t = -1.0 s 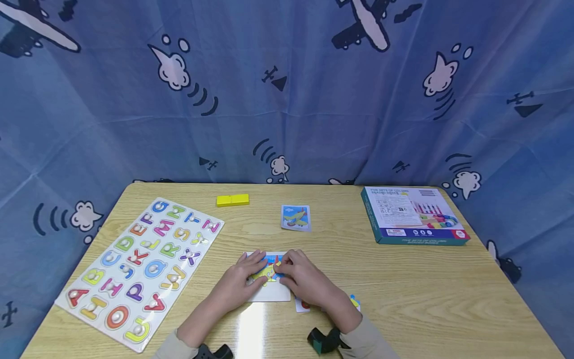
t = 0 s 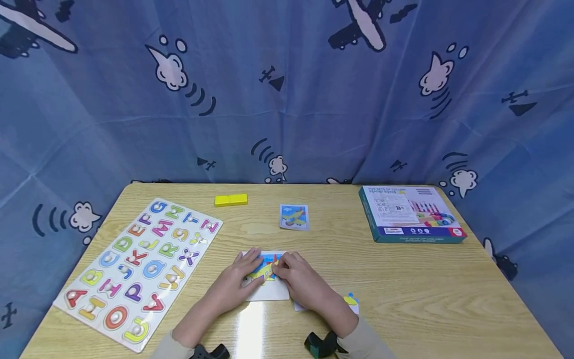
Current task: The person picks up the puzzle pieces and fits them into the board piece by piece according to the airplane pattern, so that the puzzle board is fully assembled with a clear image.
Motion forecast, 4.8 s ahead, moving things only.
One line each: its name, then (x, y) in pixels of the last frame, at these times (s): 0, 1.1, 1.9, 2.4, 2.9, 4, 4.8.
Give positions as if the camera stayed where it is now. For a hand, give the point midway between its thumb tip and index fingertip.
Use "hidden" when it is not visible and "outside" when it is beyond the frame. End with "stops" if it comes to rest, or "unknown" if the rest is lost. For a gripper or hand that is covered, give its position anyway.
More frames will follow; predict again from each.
white puzzle piece with red propeller: (299, 306) (299, 306) (301, 304) (297, 300) (275, 289) (251, 285) (251, 284)
right hand: (286, 269) (303, 281) (307, 301) (305, 298) (283, 288) (258, 285) (261, 282)

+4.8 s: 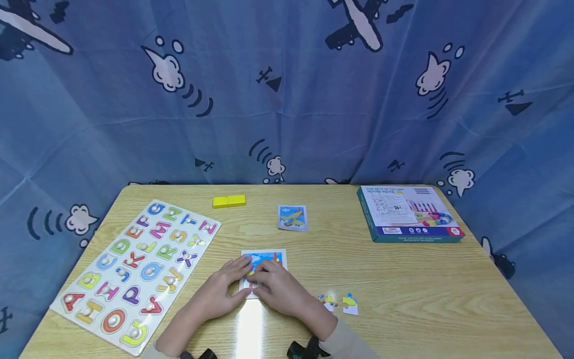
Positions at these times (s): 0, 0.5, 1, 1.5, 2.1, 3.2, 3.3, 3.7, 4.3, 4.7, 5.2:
puzzle piece with yellow wing and wheel: (328, 301) (328, 301) (328, 301) (327, 300) (321, 298) (279, 287) (275, 286) (265, 285) stops
right hand: (260, 283) (285, 281) (320, 289) (330, 300) (324, 297) (284, 286) (282, 285) (272, 282) stops

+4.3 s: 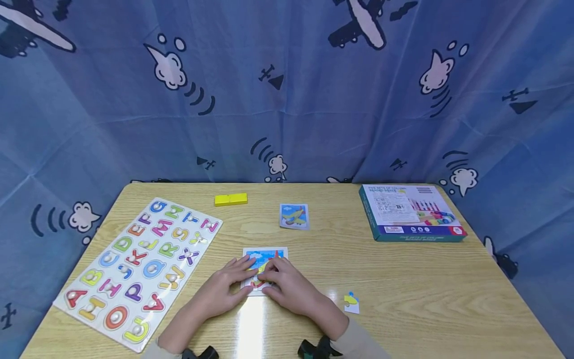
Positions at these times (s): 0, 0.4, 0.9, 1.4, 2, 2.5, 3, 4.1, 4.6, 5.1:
white, yellow and blue puzzle piece: (352, 303) (352, 303) (352, 303) (352, 303) (352, 303) (352, 302) (351, 302) (300, 286) (280, 282) (278, 281)
right hand: (270, 282) (273, 279) (273, 279) (283, 276) (339, 290) (355, 300) (355, 301) (306, 283) (286, 281) (285, 281)

